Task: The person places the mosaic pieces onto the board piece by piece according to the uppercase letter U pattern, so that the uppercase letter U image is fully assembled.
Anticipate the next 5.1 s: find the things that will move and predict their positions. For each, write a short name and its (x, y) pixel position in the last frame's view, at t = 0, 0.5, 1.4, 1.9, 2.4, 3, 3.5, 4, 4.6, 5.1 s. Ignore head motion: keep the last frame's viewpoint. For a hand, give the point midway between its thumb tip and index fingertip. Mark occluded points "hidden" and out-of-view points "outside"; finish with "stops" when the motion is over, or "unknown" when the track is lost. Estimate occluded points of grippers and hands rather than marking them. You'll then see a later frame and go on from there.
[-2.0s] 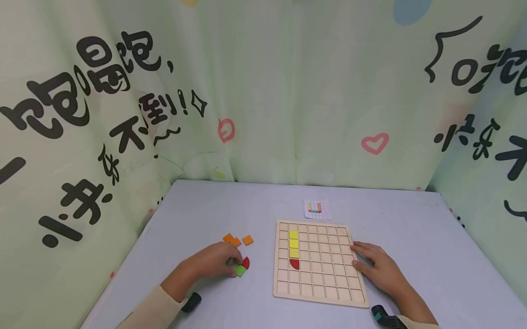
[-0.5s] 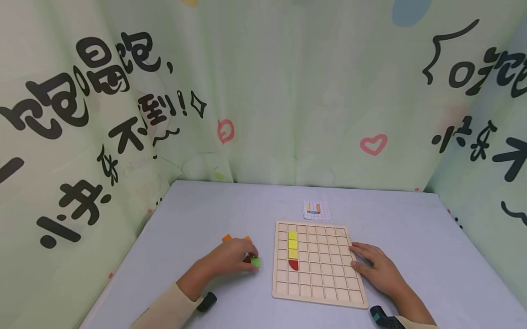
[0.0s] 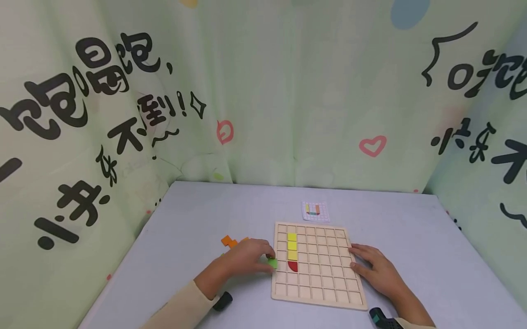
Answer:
green square tile: (272, 264) (287, 266) (302, 266) stops
left hand: (282, 264) (297, 266) (310, 266) (313, 268) (312, 269) (312, 269) (305, 262) (282, 257) (255, 251) (240, 256)

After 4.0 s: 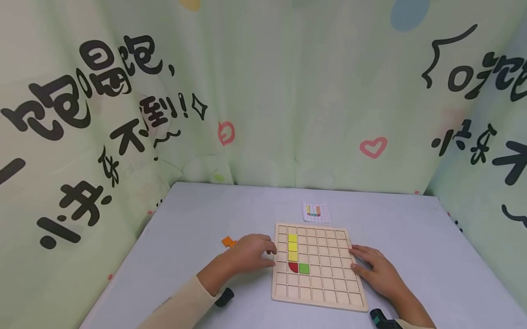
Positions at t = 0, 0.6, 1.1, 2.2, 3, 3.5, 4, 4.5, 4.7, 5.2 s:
green square tile: (224, 259) (224, 259) (224, 259) (223, 259) (222, 258) (232, 254) (249, 254) (262, 257) (266, 258) (283, 262)
left hand: (282, 258) (255, 252) (241, 257) (232, 259) (232, 259) (241, 252) (258, 253) (271, 256) (275, 257) (291, 262)

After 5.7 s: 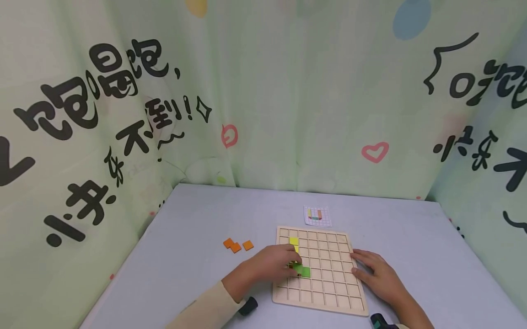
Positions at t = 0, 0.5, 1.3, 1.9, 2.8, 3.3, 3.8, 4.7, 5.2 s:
green square tile: (298, 269) (309, 271) (316, 272) stops
left hand: (305, 268) (317, 270) (324, 271) (324, 272) (306, 267) (281, 260) (261, 261) stops

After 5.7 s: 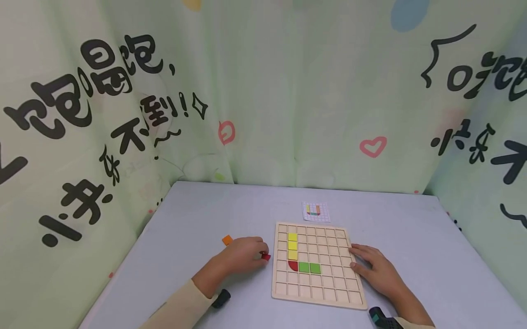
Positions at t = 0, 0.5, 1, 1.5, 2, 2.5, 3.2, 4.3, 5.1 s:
red quarter-circle tile: (266, 257) (281, 259) (298, 266) (313, 268) (325, 267) stops
left hand: (273, 258) (288, 260) (305, 267) (319, 269) (331, 268) (333, 269) (334, 270) (304, 261) (262, 247)

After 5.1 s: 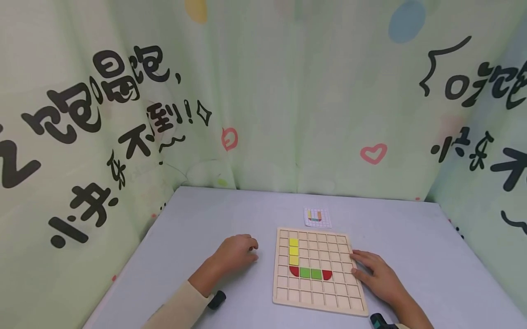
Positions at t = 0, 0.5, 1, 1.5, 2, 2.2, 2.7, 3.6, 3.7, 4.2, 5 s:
orange square tile: (248, 246) (248, 246) (249, 246) (250, 246) (252, 248) (254, 246) (264, 248) (291, 253) (295, 255) (314, 261) (325, 261)
left hand: (264, 252) (256, 250) (257, 247) (258, 245) (260, 248) (263, 245) (273, 248) (299, 253) (303, 254) (321, 261) (333, 260)

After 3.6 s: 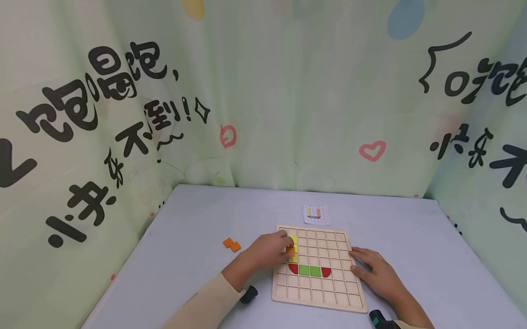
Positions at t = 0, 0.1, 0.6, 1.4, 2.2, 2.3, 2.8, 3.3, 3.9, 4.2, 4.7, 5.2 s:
orange square tile: (290, 250) (294, 252) (313, 259) (325, 259) stops
left hand: (298, 251) (302, 252) (320, 259) (332, 258) (333, 260) (333, 261) (333, 262) (335, 266) (328, 258) (318, 255) (294, 251) (271, 248)

